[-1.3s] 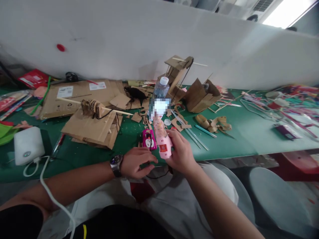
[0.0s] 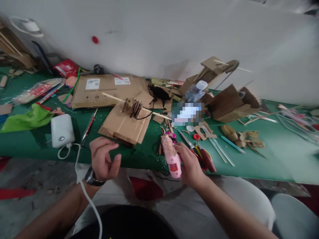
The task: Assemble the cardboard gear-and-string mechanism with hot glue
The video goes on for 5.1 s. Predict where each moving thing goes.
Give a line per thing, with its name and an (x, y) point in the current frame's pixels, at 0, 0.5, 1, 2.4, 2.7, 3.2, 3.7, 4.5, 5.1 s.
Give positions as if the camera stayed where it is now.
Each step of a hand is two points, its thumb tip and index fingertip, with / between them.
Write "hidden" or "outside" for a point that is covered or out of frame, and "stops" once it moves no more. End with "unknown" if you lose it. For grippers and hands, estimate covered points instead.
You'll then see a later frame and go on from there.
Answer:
pink hot glue gun: (171, 157) (177, 153) (179, 156) (176, 158) (174, 158) (150, 176) (153, 174) (151, 169) (147, 169)
cardboard box mechanism with gears, skewer axle and string: (127, 121) (127, 121) (125, 124) (135, 129) (134, 128) (133, 125) (133, 124) (132, 131) (121, 122)
left hand: (118, 153)/(118, 146) (113, 147)/(105, 141) (120, 138)/(118, 134) (129, 148)/(125, 137) (130, 146)/(126, 136) (129, 147)/(126, 137) (129, 147)/(126, 137) (121, 158)/(112, 145) (155, 181)/(157, 173)
right hand: (171, 159)/(168, 150) (165, 174)/(166, 162) (179, 176)/(173, 157) (169, 176)/(164, 160) (166, 177)/(160, 161) (158, 179)/(151, 172) (165, 177)/(154, 168) (162, 174)/(155, 165) (148, 183)/(154, 170)

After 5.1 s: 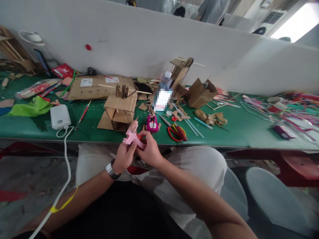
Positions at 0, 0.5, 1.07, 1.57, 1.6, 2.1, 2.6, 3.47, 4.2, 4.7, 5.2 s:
pink hot glue gun: (132, 135) (143, 131) (148, 128) (140, 126) (140, 125) (141, 128) (141, 128) hidden (138, 130) stops
small cardboard scrap: (186, 118) (186, 118) (186, 118) (186, 118) (186, 118) (189, 118) (188, 111) (167, 114) (168, 113) (167, 114) (165, 116)
left hand: (138, 139)/(140, 138) (142, 131)/(143, 141) (147, 127)/(145, 133) unknown
right hand: (134, 145)/(138, 136) (165, 133)/(171, 140) (178, 116)/(178, 115) (184, 114)/(182, 114) (186, 114)/(183, 114) (187, 120)/(186, 118) (188, 111)/(187, 112) (167, 113)/(166, 115) (167, 113)/(166, 113) (166, 114)/(166, 114) (163, 116)/(163, 116)

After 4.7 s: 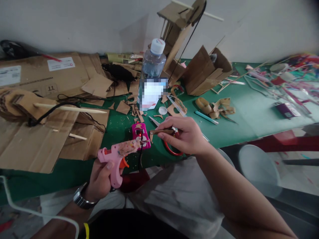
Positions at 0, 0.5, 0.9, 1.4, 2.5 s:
small cardboard scrap: (159, 131) (156, 136) stops
right hand: (157, 135)/(156, 133) (153, 140)/(152, 138) stops

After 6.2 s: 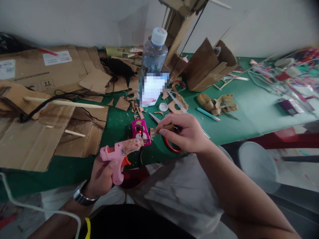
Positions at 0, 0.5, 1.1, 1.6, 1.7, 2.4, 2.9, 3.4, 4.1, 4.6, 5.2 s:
small cardboard scrap: (162, 129) (162, 128) (209, 89) (225, 85) (216, 90) (177, 113) (177, 114) (180, 112) (180, 113) (178, 112) (177, 115)
right hand: (159, 130)/(158, 131) (159, 129)/(157, 130) (212, 87)/(213, 92) (231, 83)/(221, 98) (218, 87)/(214, 96) (178, 111)/(174, 113) (177, 110)/(175, 112) (181, 101)/(179, 108) (179, 103)/(177, 110) (175, 108)/(176, 111) (157, 136)/(142, 139)

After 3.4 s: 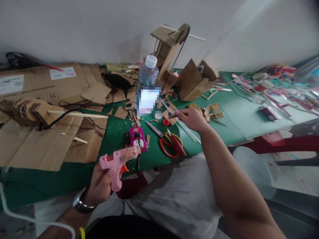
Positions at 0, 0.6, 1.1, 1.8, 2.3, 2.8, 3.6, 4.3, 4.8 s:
left hand: (115, 166)/(116, 165) (115, 164)/(118, 167) (116, 165)/(120, 172) (113, 167)/(117, 174) (112, 170)/(116, 172) unknown
right hand: (173, 110)/(172, 117) (171, 112)/(170, 118) (168, 117)/(169, 119) (152, 141)/(139, 144) (155, 140)/(152, 143) (158, 132)/(158, 133) (183, 112)/(179, 113) (154, 124)/(150, 122) (156, 118)/(156, 121)

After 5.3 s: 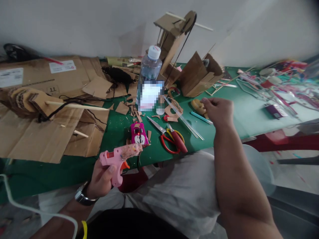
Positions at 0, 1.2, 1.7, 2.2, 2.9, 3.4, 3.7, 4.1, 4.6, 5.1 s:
pink hot glue gun: (118, 157) (115, 156) (113, 154) (115, 151) (115, 149) (115, 146) (115, 142) (122, 145) (135, 142) (141, 134)
translucent glue stick: (188, 122) (188, 122) (188, 122) (188, 122) (188, 122) (189, 120) (181, 110) (195, 97) (205, 100) (181, 116)
left hand: (115, 164)/(119, 167) (108, 162)/(121, 158) (107, 161)/(122, 160) (112, 163)/(123, 156) (116, 164)/(132, 161) (123, 162)/(137, 160) (119, 149)/(130, 137) (120, 158)/(134, 130) (138, 160)/(135, 144) (133, 151)/(134, 134)
right hand: (202, 99)/(200, 100) (177, 104)/(174, 107) (185, 102)/(183, 104) (182, 102)/(180, 104) (205, 103)/(197, 103) (180, 116)/(180, 114) (184, 116)/(184, 114) (200, 109)/(198, 111) (190, 110)/(188, 113) (180, 117)/(179, 117)

